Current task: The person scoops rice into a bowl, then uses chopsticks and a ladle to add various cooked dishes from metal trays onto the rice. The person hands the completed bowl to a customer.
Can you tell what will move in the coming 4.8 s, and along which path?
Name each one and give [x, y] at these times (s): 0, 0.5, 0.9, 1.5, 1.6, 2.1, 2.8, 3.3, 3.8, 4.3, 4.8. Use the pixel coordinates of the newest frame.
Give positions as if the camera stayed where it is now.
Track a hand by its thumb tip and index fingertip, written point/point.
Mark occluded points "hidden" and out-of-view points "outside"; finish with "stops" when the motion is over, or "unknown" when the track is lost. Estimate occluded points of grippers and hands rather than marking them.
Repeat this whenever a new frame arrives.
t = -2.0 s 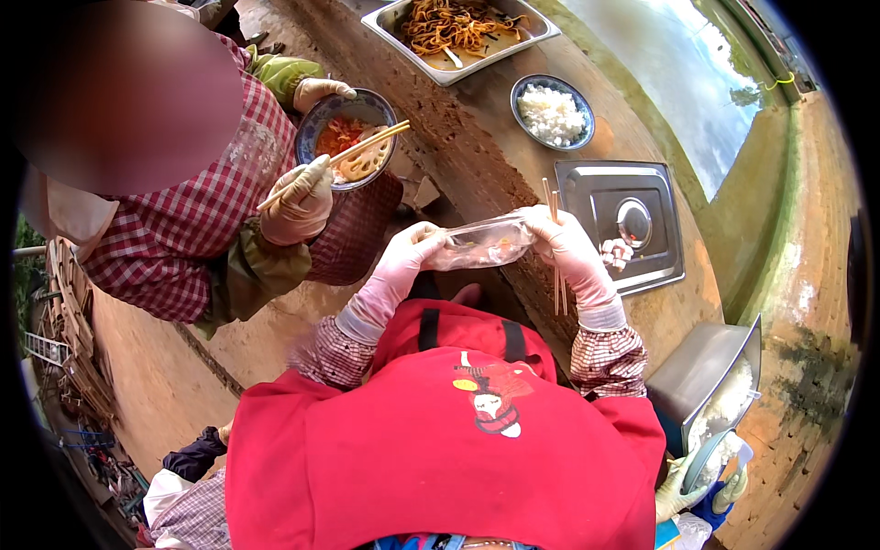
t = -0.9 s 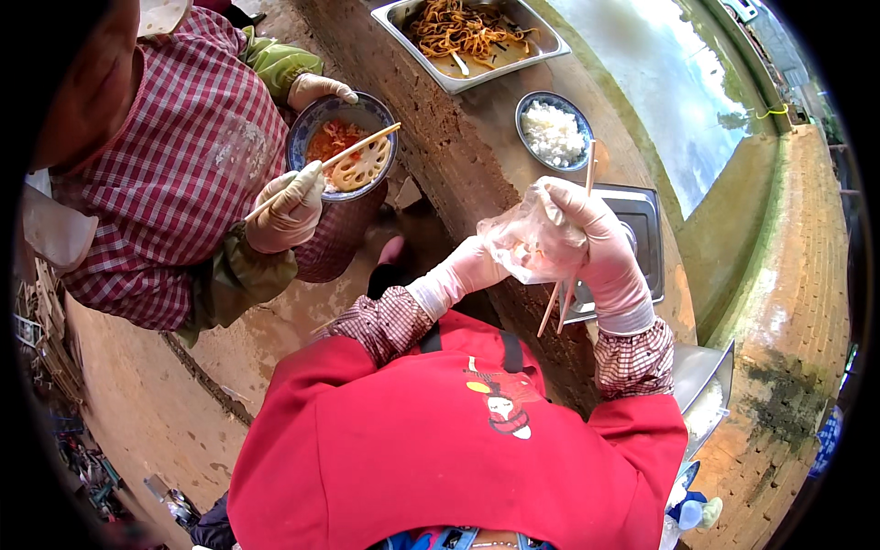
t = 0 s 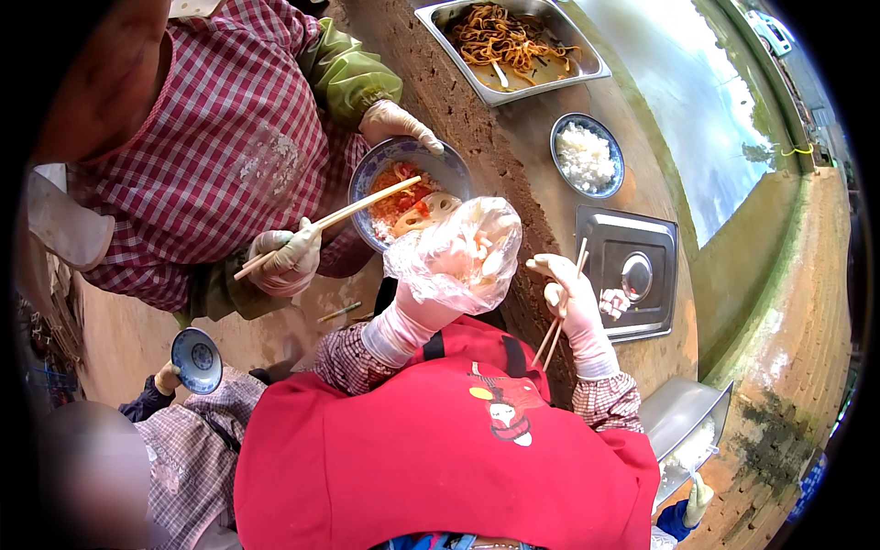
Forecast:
clear plastic bag: [461, 253] [450, 258] [449, 277] [422, 262] [428, 266] [447, 295] [495, 254] [609, 155] [610, 158] [611, 140] [620, 117]
pair of wooden chopsticks: [562, 305] [537, 313] [547, 332] [561, 308] [562, 304] [595, 295] [578, 365] [668, 217] [668, 210] [684, 185] [700, 162]
left hand: [493, 256]/[495, 219] [478, 296]/[485, 249] [429, 275]/[461, 253] [402, 255]/[438, 244] [412, 259]/[449, 247] [456, 284]/[477, 263] [480, 272]/[511, 240] [600, 167]/[607, 174] [620, 187]/[617, 176] [643, 120]/[646, 116] [635, 93]/[639, 91]
right hand: [555, 263]/[541, 259] [501, 307]/[496, 288] [509, 339]/[497, 317] [517, 283]/[510, 266] [521, 277]/[512, 262] [552, 269]/[548, 254] [547, 354]/[548, 348] [659, 175]/[652, 186] [658, 167]/[650, 179] [672, 147]/[666, 154] [680, 132]/[671, 138]

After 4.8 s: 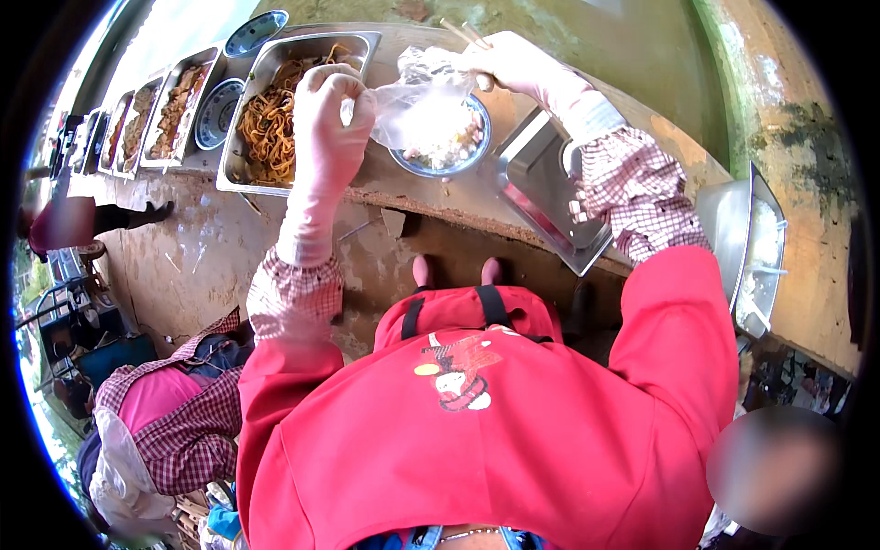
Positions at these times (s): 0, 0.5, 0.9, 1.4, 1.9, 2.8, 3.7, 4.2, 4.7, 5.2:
clear plastic bag: [417, 100] [499, 144] [647, 171] [689, 196] stops
pair of wooden chopsticks: [502, 62] [569, 123] [722, 171] [557, 158] [542, 195] [245, 270] [117, 353] [97, 232] [107, 238] [106, 218]
blue patterned bowl of rice: [440, 135] [440, 135] [440, 135] [440, 135] [465, 175] [255, 348] [156, 308] [149, 261] [135, 246] [136, 239]
left hand: [366, 105]/[362, 103] [451, 216]/[456, 200] [415, 219]/[422, 195] [416, 221]/[425, 208] [396, 199]/[415, 187] [227, 390]/[231, 370] [138, 340]/[143, 325] [126, 283]/[134, 269] [111, 260]/[121, 245] [111, 250]/[123, 239]
right hand: [454, 63]/[458, 75] [534, 101]/[529, 109] [700, 155]/[699, 160] [531, 157]/[531, 159] [509, 172]/[507, 175] [245, 236]/[243, 233] [104, 337]/[119, 343] [85, 219]/[94, 220] [104, 226]/[108, 227] [101, 201]/[105, 204]

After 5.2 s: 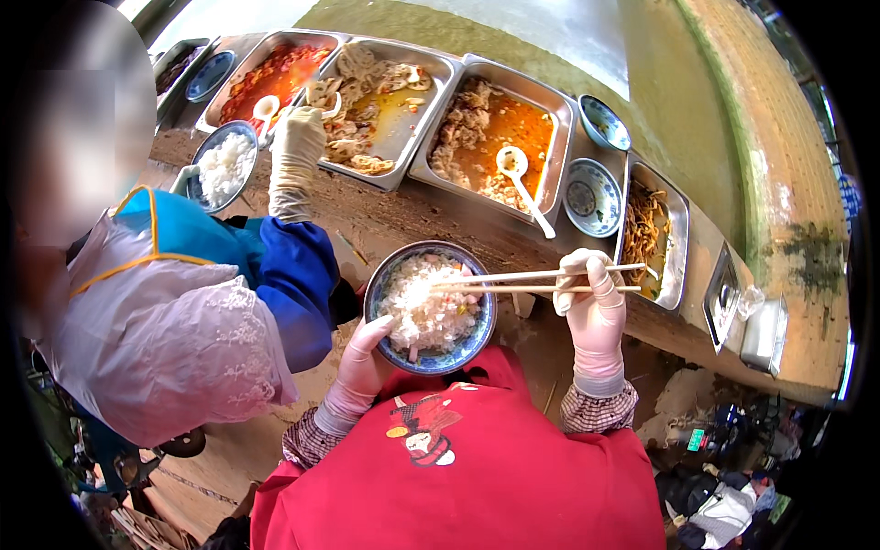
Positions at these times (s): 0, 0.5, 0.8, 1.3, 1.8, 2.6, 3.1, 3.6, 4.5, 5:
pair of wooden chopsticks: [536, 280] [472, 317] [519, 306] [674, 272] [676, 267] [800, 254] [851, 246] [761, 261] [613, 316] [559, 377]
blue patterned bowl of rice: [430, 307] [490, 310] [531, 305] [578, 306] [600, 292] [647, 249] [658, 238] [647, 259] [515, 338] [460, 403]
bunch of orange noodle strips: hidden hidden hidden [665, 219] [657, 228] [750, 208] [771, 190] [703, 230] [490, 337] [440, 398]
left hand: [385, 320]/[406, 301] [423, 307]/[451, 310] [470, 297]/[492, 294] [538, 294]/[537, 289] [565, 285]/[568, 282] [625, 232]/[628, 232] [643, 218]/[648, 219] [623, 245]/[626, 241] [487, 373]/[477, 317] [423, 434]/[427, 384]
right hand: [599, 260]/[571, 259] [506, 305]/[488, 293] [554, 303]/[535, 283] [690, 282]/[685, 272] [703, 294]/[692, 282] [813, 293]/[809, 272] unknown

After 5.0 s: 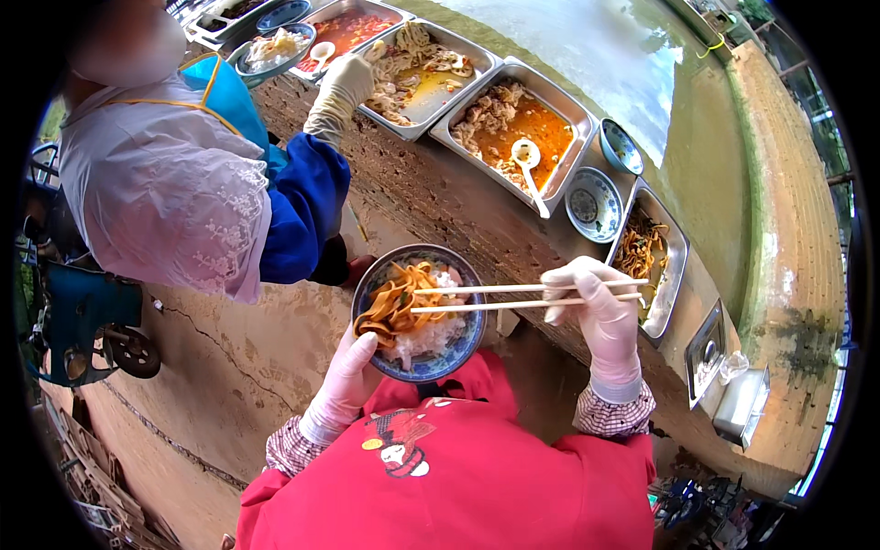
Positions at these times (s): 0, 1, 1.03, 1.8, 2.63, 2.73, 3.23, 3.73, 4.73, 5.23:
pair of wooden chopsticks: [529, 296] [541, 97] [540, 96] [522, 183] outside outside [143, 453] [97, 260] [145, 173] [213, 103]
blue patterned bowl of rice: [419, 312] [446, 229] [447, 226] [394, 239] [221, 514] [214, 516] [169, 476] [101, 340] [150, 180] [245, 146]
bunch of orange noodle strips: [400, 300] [426, 221] [427, 217] [368, 232] [202, 513] [195, 516] [157, 478] [96, 342] [159, 168] [248, 137]
left hand: [371, 335]/[391, 300] [412, 246]/[418, 222] [412, 242]/[418, 219] [335, 263]/[362, 237] [195, 542]/[205, 496] [193, 546]/[199, 501] [158, 507]/[165, 471] [87, 370]/[103, 349] [123, 164]/[153, 167] [204, 124]/[241, 136]
right hand: [584, 271]/[552, 276] [561, 91]/[549, 90] [559, 90]/[547, 90] [569, 152]/[545, 158] [188, 494]/[215, 521] [156, 503]/[187, 533] [103, 391]/[110, 407] [91, 220]/[89, 234] [162, 197]/[163, 186] [514, 207]/[535, 215]

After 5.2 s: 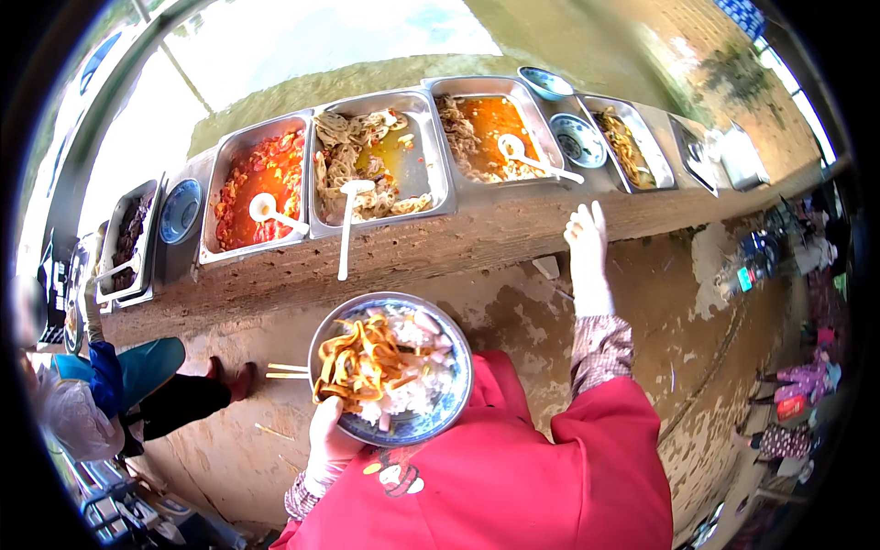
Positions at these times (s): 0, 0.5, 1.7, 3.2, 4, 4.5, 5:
pair of wooden chopsticks: [296, 371] [365, 307] [424, 280] [441, 267] [461, 250] [452, 265] [446, 289]
blue patterned bowl of rice: [390, 368] [466, 299] [496, 253] [503, 228] [513, 209] [510, 223] [498, 245]
white plastic ladle: [531, 157] [517, 141] [498, 144] [530, 155] [549, 158] [551, 159] [512, 149]
bunch of orange noodle strips: [363, 359] [437, 290] [468, 252] [478, 225] [486, 208] [484, 222] [473, 246]
scoop of cooked meat: hidden hidden [492, 140] [513, 146] [533, 206] [535, 222] [521, 239]
left hand: [327, 398]/[358, 365] [415, 323]/[422, 299] [462, 284]/[469, 274] [474, 250]/[473, 239] [482, 233]/[482, 216] [481, 245]/[482, 230] [472, 271]/[475, 258]
right hand: [581, 209]/[586, 200] [550, 141]/[545, 135] [542, 148]/[533, 136] [598, 126]/[583, 129] [630, 166]/[627, 157] [642, 137]/[623, 139] [553, 152]/[545, 142]

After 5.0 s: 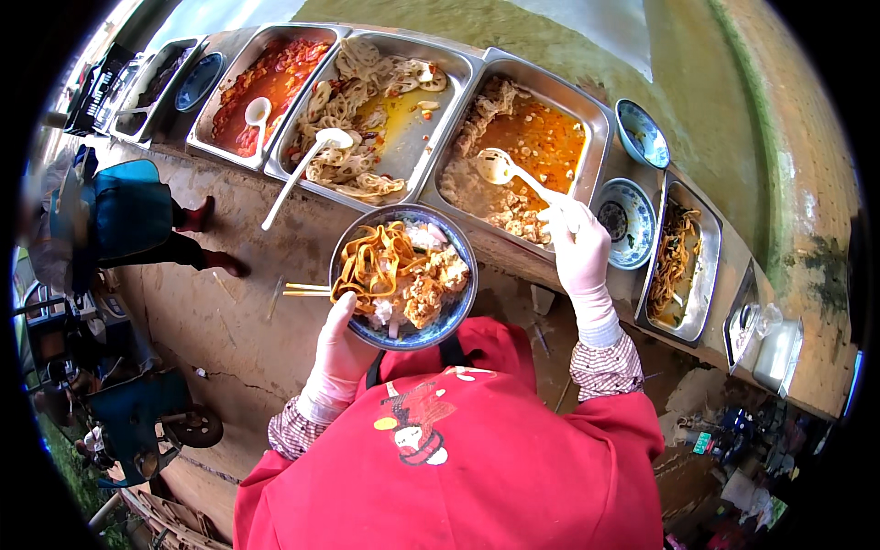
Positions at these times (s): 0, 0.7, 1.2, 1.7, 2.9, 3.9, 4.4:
pair of wooden chopsticks: [312, 290] [311, 294] [318, 285] [301, 302] [105, 212] [146, 143] [144, 139]
blue patterned bowl of rice: [403, 276] [405, 279] [410, 269] [390, 285] [148, 211] [196, 156] [193, 150]
white plastic ladle: [520, 175] [529, 190] [514, 213] [540, 232] [531, 199] stops
white plastic ladle: [307, 165] [307, 165] [307, 165] [307, 165] [347, 128] [348, 152] [370, 154]
bunch of orange noodle strips: [374, 261] [375, 261] [380, 254] [359, 271] [134, 195] [186, 134] [182, 130]
scoop of cooked meat: [433, 286] [436, 285] [441, 278] [418, 291] [160, 219] [209, 168] [206, 163]
left hand: [346, 289]/[374, 273] [349, 295]/[375, 269] [357, 292]/[380, 263] [333, 306]/[360, 278] [110, 221]/[130, 211] [148, 153]/[176, 149] [149, 148]/[177, 142]
right hand: [555, 212]/[552, 194] [590, 222]/[578, 210] [604, 300]/[591, 280] [572, 293]/[577, 268] [310, 164]/[305, 146] [347, 151]/[348, 149] [402, 156]/[399, 154]

